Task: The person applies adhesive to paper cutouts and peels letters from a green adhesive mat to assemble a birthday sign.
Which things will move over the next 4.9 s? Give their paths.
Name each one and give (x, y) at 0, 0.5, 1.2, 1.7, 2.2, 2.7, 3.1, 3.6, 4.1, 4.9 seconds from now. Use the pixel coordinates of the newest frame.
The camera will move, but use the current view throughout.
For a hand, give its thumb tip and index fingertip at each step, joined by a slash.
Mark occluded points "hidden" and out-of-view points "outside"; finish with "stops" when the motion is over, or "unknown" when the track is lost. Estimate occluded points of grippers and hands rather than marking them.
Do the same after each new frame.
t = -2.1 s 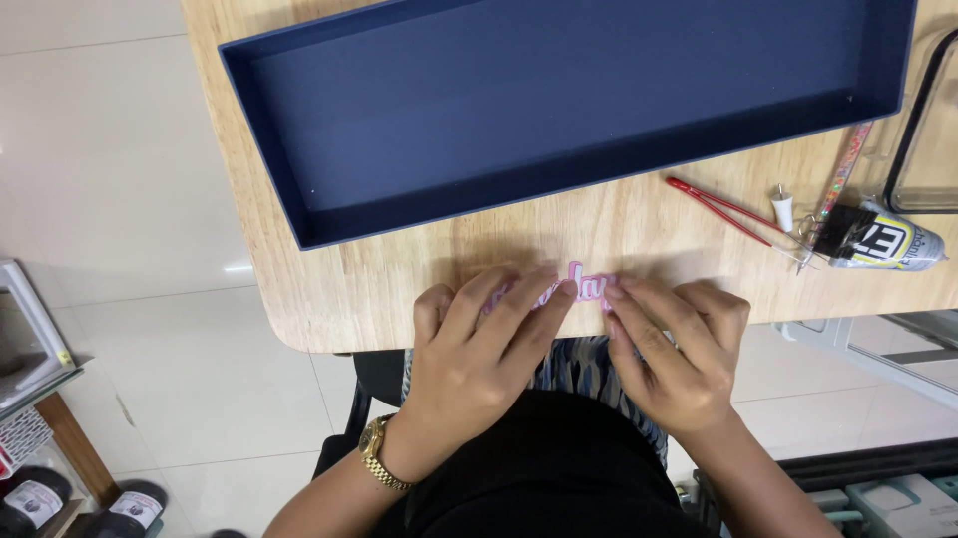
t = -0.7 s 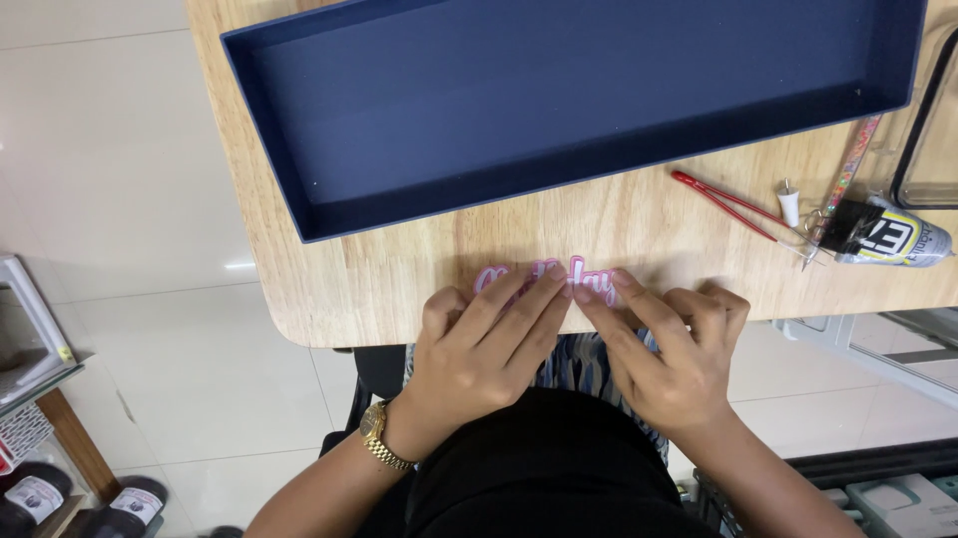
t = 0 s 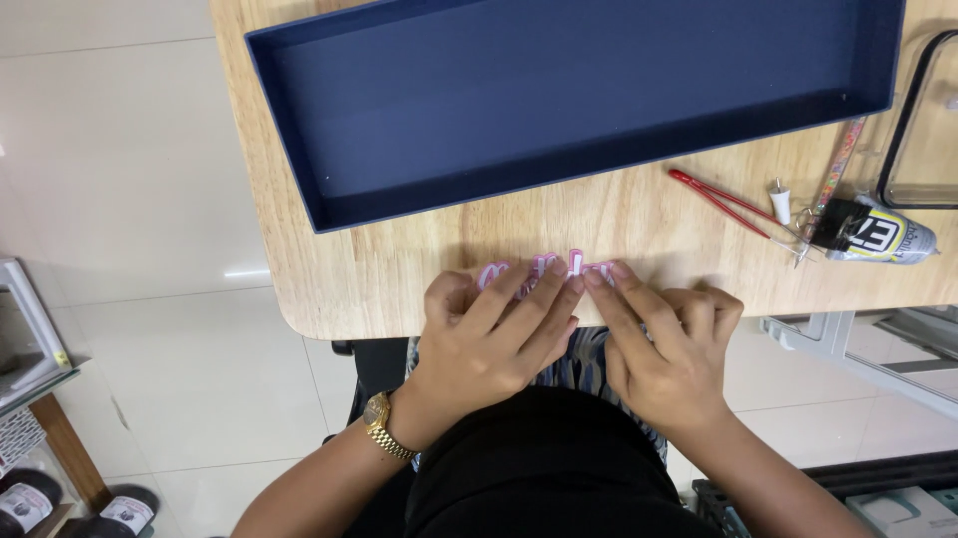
left hand: (574, 307)/(576, 281) (567, 304)/(572, 286) (524, 305)/(536, 292) (528, 305)/(524, 291) (526, 306)/(528, 289) (527, 308)/(519, 281) (523, 309)/(518, 275) (514, 303)/(513, 295) (516, 315)/(518, 293) (509, 313)/(517, 295)
right hand: (626, 308)/(591, 274) (637, 302)/(576, 259) (606, 314)/(572, 290) (590, 310)/(552, 286) (571, 306)/(548, 281) (574, 308)/(535, 286) (573, 307)/(532, 283) (567, 307)/(536, 280) (562, 310)/(528, 282) (569, 309)/(530, 274)

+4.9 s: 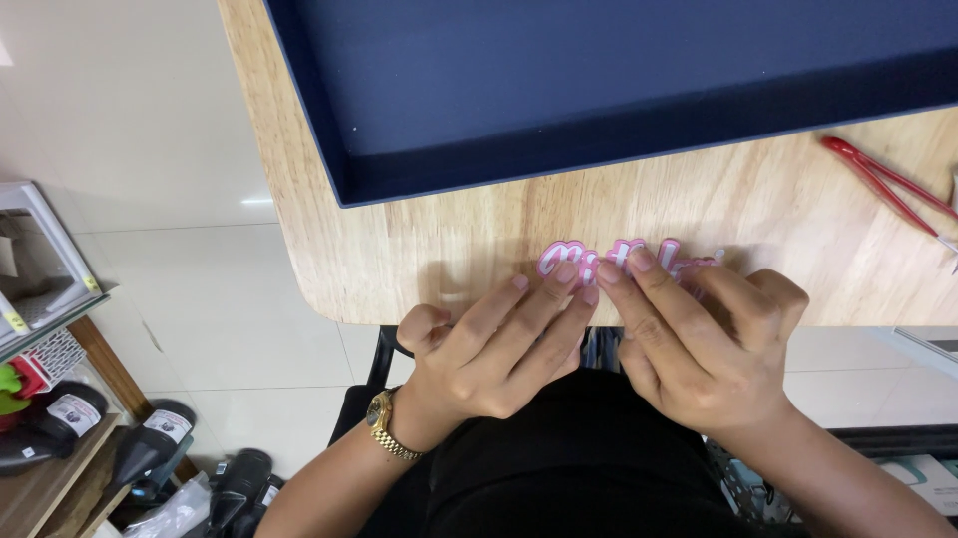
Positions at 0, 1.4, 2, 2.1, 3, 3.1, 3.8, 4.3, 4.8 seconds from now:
left hand: (579, 316)/(590, 294) (570, 316)/(589, 287) (586, 330)/(598, 292) (587, 334)/(599, 293) (579, 338)/(595, 299) (579, 345)/(578, 296) (577, 332)/(582, 296) (668, 361)/(641, 244) (681, 396)/(654, 268)
right hand: (652, 312)/(606, 264) (658, 301)/(609, 281) (655, 304)/(616, 278) (653, 305)/(615, 278) (657, 302)/(613, 266) (662, 298)/(626, 270) (881, 293)/(848, 250) (719, 315)/(717, 283) (696, 329)/(703, 287)

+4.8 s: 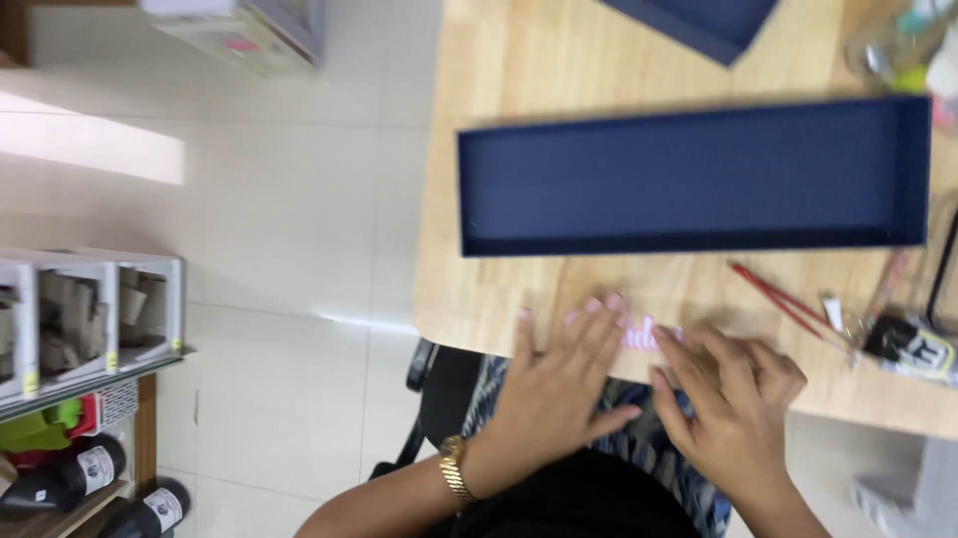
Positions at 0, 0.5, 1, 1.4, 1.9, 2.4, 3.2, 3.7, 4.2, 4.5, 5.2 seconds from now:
white and pink Birthday cutout: (629, 333) (629, 333) (629, 333) (619, 324) (625, 357) (650, 384) (643, 406) (650, 430) (666, 437) (631, 402) (669, 353)
left hand: (646, 410)/(625, 312) (643, 422)/(647, 320) (587, 355)/(577, 302) (586, 337)/(577, 296) (608, 371)/(554, 267) (587, 401)/(572, 377) (649, 421)/(647, 413) (660, 440)/(648, 439) (670, 454)/(668, 443) (622, 427)/(630, 429) (559, 370)/(540, 353)
right hand: (657, 365)/(657, 332) (709, 380)/(711, 360) (688, 358)/(679, 340) (658, 339)/(674, 331) (686, 384)/(703, 365) (717, 418)/(744, 399) (724, 436)/(736, 397) (640, 425)/(648, 411) (798, 479)/(760, 477) (786, 420)/(806, 401) (712, 383)/(706, 376)

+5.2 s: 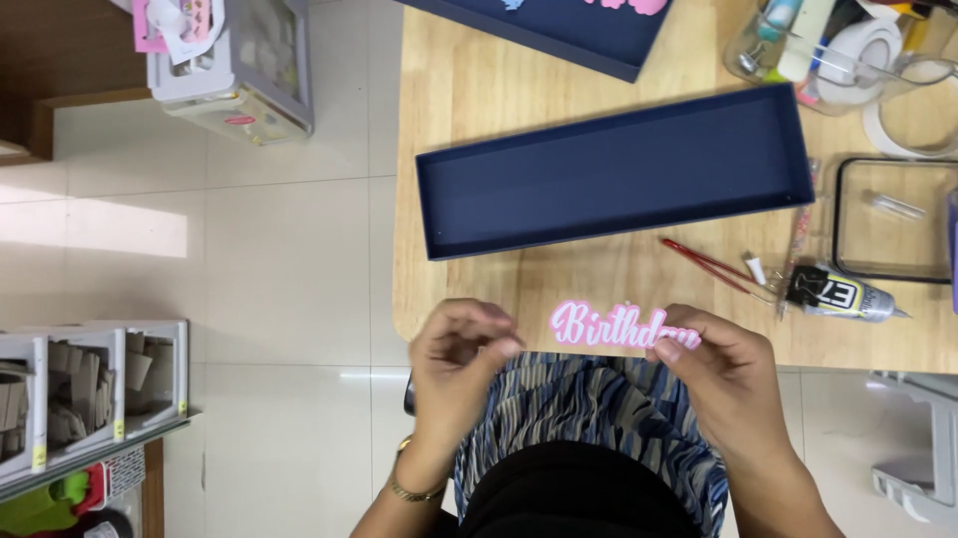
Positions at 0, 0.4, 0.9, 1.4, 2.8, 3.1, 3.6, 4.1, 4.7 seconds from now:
white and pink Birthday cutout: (623, 327) (614, 331) (591, 328) (579, 329) (562, 272) (522, 190) stops
pink backing cutout: (626, 4) (626, 4) (626, 4) (626, 4) (626, 4) (626, 4) (626, 4) outside (544, 163)
left hand: (520, 342)/(500, 326) (561, 364)/(565, 335) (577, 327)/(583, 331) (566, 327)/(573, 324) (521, 251)/(521, 220) (490, 176)/(487, 162) outside outside (535, 130)/(552, 56)
right hand: (657, 343)/(652, 338) (650, 346)/(645, 338) (643, 349)/(640, 356) (642, 367)/(642, 320) (636, 304)/(634, 281) (629, 302)/(643, 317) (617, 305)/(630, 335) (613, 305)/(625, 336) (656, 215)/(662, 196)

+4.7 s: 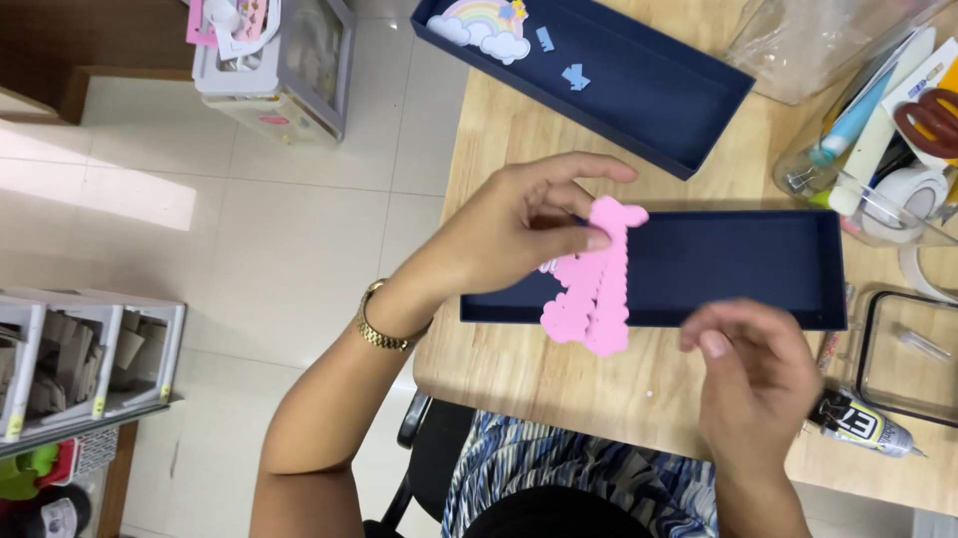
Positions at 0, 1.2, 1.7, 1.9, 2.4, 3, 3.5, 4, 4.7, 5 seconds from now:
pink backing cutout: (611, 276) (629, 312) (572, 326) (583, 373) (589, 387) (607, 383) (589, 384) stops
pink backing cutout: (575, 291) (695, 370) (719, 366) (761, 349) (686, 268) (692, 261) stops
glue tube with black binder clip: (864, 423) (864, 423) (864, 423) (864, 423) (864, 423) (864, 423) (903, 439) (845, 367) (743, 445) (781, 522)
white glue cap: (786, 382) (786, 382) (786, 382) (786, 382) (786, 382) (786, 382) (786, 382) (786, 382) (830, 385) outside
left hand: (606, 243)/(636, 180) (559, 323)/(567, 300) (513, 328)/(512, 300) (529, 362)/(537, 340) (550, 368)/(548, 348) (608, 381)/(606, 375) (859, 441)/(903, 426) (848, 409)/(859, 339) (770, 482)/(777, 434) outside/(819, 501)
right hand: (704, 331)/(714, 315) (679, 379)/(691, 363) (700, 369)/(771, 335) (737, 346)/(813, 351) (678, 273)/(704, 263) (852, 450)/(836, 450) (933, 357)/(934, 339) outside (835, 407)/(844, 393) outside/(901, 537)

